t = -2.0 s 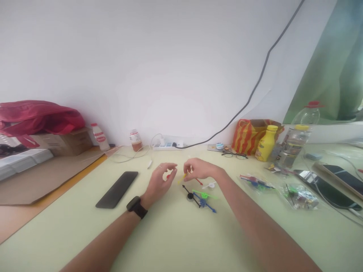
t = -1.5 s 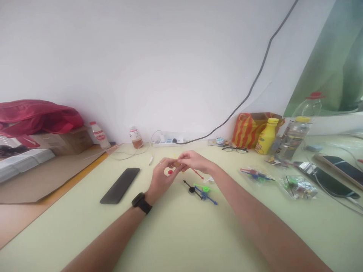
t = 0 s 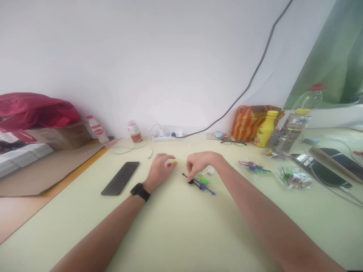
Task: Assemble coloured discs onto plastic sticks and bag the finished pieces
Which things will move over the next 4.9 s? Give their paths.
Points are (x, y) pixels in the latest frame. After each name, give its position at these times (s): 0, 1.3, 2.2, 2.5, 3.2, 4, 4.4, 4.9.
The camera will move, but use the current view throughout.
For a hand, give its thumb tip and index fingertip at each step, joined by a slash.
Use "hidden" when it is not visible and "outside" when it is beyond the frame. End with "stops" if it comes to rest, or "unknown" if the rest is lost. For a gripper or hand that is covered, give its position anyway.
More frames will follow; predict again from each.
black disc: (191, 181) (176, 166) (171, 167) stops
blue disc: (202, 186) (202, 186) (194, 181) (184, 164) (176, 156) (176, 163) (176, 167) (176, 167)
green disc: (204, 181) (204, 181) (204, 181) (204, 181) (204, 181) (204, 181) (198, 177) (180, 168)
black plastic stick: (192, 181) (180, 157) (189, 165) (193, 169) stops
blue plastic stick: (205, 187) (205, 187) (196, 186) (184, 166) (176, 153) (186, 165) stops
green plastic stick: (202, 180) (202, 180) (202, 180) (202, 180) (202, 180) (202, 180) (198, 179) (181, 170)
left hand: (176, 162)/(176, 160) (177, 169)/(176, 169) (175, 167)/(180, 159) (171, 157)/(175, 154) (177, 159)/(177, 156) (180, 169)/(183, 164) (177, 171)/(178, 159) (171, 171)/(173, 164)
right hand: (190, 182)/(193, 175) (181, 165)/(182, 164) (195, 187)/(197, 181) (182, 166)/(184, 161) (176, 157)/(176, 156) (195, 176)/(201, 172) (199, 180)/(198, 175) (180, 169)/(180, 169)

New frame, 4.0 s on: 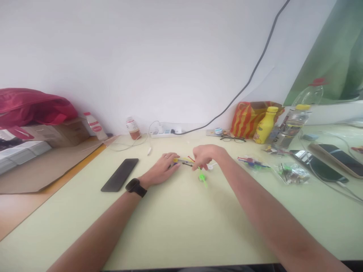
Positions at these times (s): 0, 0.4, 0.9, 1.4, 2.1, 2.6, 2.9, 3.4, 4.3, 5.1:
green disc: (202, 177) (197, 173) (180, 165) (180, 158) (175, 156) (173, 171) (171, 170) (169, 168) stops
white disc: (210, 166) (210, 166) (210, 166) (210, 166) (210, 166) (210, 166) (210, 166) (209, 166) (180, 156) (174, 167)
red plastic stick: (192, 159) hidden hidden hidden hidden hidden hidden hidden hidden (195, 166)
green plastic stick: (203, 178) (198, 175) (181, 166) (180, 158) (176, 155) (188, 159) (188, 157) (196, 162) stops
white plastic stick: hidden hidden hidden hidden hidden hidden hidden (207, 167) (181, 156) (182, 164)
left hand: (179, 166)/(182, 161) (176, 168)/(178, 155) (170, 168)/(172, 161) (172, 166)/(171, 157) (177, 161)/(175, 160) (174, 174)/(175, 165) (174, 172)/(179, 161) (173, 161)/(175, 153) (180, 160)/(181, 156) (176, 171)/(178, 160)
right hand: (195, 173)/(201, 168) (198, 176)/(197, 172) (180, 166)/(179, 166) (179, 156)/(180, 155) (176, 156)/(178, 158) (187, 167)/(190, 157) (191, 164)/(189, 157) (213, 172)/(212, 166) (180, 159)/(180, 157) (188, 161)/(190, 159)

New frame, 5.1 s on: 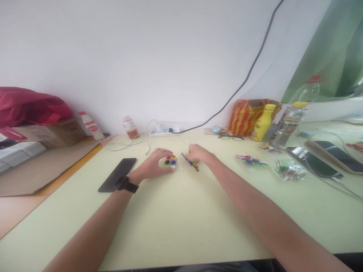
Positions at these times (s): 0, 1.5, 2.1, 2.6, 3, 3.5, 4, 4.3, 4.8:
red plastic stick: (193, 165) hidden (180, 166) stops
yellow plastic stick: (192, 162) hidden (180, 162) stops
black plastic stick: (191, 163) (178, 164) stops
blue plastic stick: (187, 159) hidden (178, 160) stops
green plastic stick: (193, 162) hidden (181, 160) stops
small clear plastic bag: (250, 161) (244, 165) (211, 150) (214, 139) (213, 131) (221, 132) (206, 135) (186, 140) (186, 140)
black disc: hidden hidden hidden hidden (190, 160) (190, 160) (190, 160) (190, 160) (184, 154)
left hand: (174, 170)/(176, 159) (184, 173)/(187, 160) (176, 166)/(174, 150) (172, 157)/(174, 150) (171, 154)/(173, 149) (171, 155)/(173, 149) (173, 156)/(175, 149) (183, 164)/(186, 155) (192, 162)/(195, 159)
right hand: (186, 160)/(188, 157) (244, 157)/(240, 151) (208, 144)/(205, 137) (213, 133)/(208, 129) (214, 126)/(206, 126) (228, 132)/(225, 131) (210, 134)/(208, 131) (188, 151)/(186, 149) (196, 141)/(197, 144)

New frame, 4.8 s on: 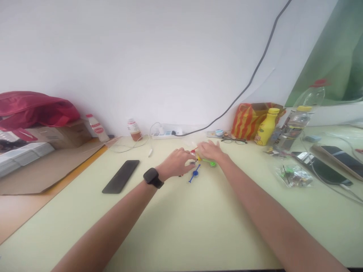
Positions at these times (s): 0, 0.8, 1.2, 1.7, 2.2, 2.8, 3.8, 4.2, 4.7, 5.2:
black disc: (187, 157) (178, 147) (186, 149) (190, 146) (189, 158) hidden (189, 159) stops
black plastic stick: (187, 160) (179, 149) (187, 150) (191, 146) (202, 162) stops
red disc: (193, 152) (196, 159) (209, 160) (209, 160) (209, 159) (207, 146) (198, 161) (196, 160) stops
red plastic stick: (193, 151) (194, 160) (209, 160) (209, 160) (208, 160) (204, 146) (204, 157) stops
blue disc: (195, 173) (200, 172) (213, 170) (213, 170) (213, 170) (213, 170) (213, 170) (211, 170) (194, 143) (193, 143)
blue plastic stick: (195, 174) (200, 176) (212, 170) (212, 170) (212, 170) (212, 170) (212, 170) (210, 174) (193, 142) (194, 146)
left hand: (195, 165)/(197, 162) (179, 149)/(176, 148) (187, 151)/(187, 150) (191, 153)/(190, 153) (191, 162)/(190, 160) (195, 159)/(199, 152) (199, 164)/(200, 162) (197, 160)/(197, 158) (192, 140)/(193, 140) (194, 148)/(194, 146)
right hand: (199, 144)/(200, 147) (200, 180)/(194, 164) (191, 150)/(191, 149) (191, 150)/(192, 151) (215, 162)/(210, 160) (208, 151)/(208, 149) (206, 156)/(203, 154) (217, 174)/(211, 169) (195, 147)/(197, 146) (194, 146)/(194, 146)

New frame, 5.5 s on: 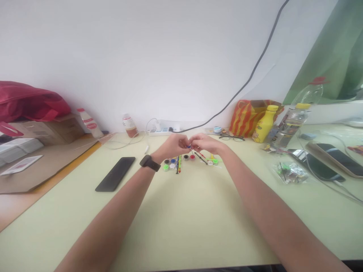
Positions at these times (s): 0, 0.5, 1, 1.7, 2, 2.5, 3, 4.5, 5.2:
blue disc: (189, 145) (188, 149) (186, 161) stops
blue plastic stick: (191, 148) (190, 143) (198, 159) stops
green disc: (215, 162) (215, 162) (215, 162) (201, 141) (192, 137) (193, 158) (191, 160) stops
green plastic stick: (215, 161) (215, 161) (215, 161) (201, 141) (194, 140) (197, 150) (198, 157) stops
white disc: (210, 162) (210, 162) (210, 162) (210, 162) (210, 162) (210, 162) (210, 162) (189, 142) (184, 169)
white plastic stick: (214, 165) (214, 165) (214, 165) (214, 165) (214, 165) (214, 165) (214, 163) (191, 142) (200, 156)
left hand: (190, 151)/(188, 149) (190, 153)/(185, 152) (187, 168)/(190, 162) (198, 146)/(195, 142) (196, 142)/(193, 141) (194, 165)/(194, 162) (194, 165)/(194, 161) (192, 150)/(188, 149) (186, 176)/(187, 171)
right hand: (191, 147)/(190, 147) (191, 148)/(194, 149) (210, 161)/(210, 156) (200, 143)/(203, 141) (193, 142)/(194, 140) (199, 155)/(199, 152) (211, 164)/(212, 160) (190, 146)/(193, 147) (205, 155)/(206, 151)

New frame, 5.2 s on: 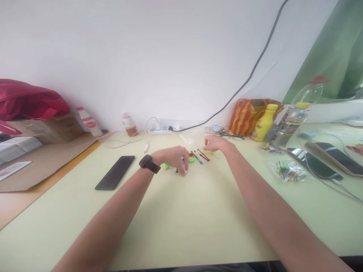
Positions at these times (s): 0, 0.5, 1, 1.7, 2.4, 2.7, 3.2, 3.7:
black plastic stick: (202, 156) (202, 156) (202, 156) (202, 156) (202, 156) (202, 156) (201, 161) (197, 164)
red plastic stick: (204, 154) (204, 154) (204, 154) (204, 154) (204, 154) (204, 154) (203, 160) (198, 164)
yellow disc: (212, 153) (211, 141) (204, 136) (191, 132) (195, 166) (193, 165) stops
yellow plastic stick: (213, 155) (211, 142) (204, 136) (192, 134) (200, 148) (199, 153) (199, 160) (197, 162)
left hand: (185, 175)/(187, 170) (188, 167)/(189, 158) (189, 162)/(190, 152) (194, 137)/(191, 134) (196, 171)/(199, 167) (193, 170)/(194, 165) (183, 162)/(186, 150) (166, 167)/(173, 152)
right hand: (205, 154)/(206, 150) (211, 145)/(209, 144) (202, 137)/(203, 139) (190, 135)/(191, 136) (200, 153)/(203, 152) (195, 156)/(199, 151) (195, 161)/(196, 157) (191, 164)/(194, 160)

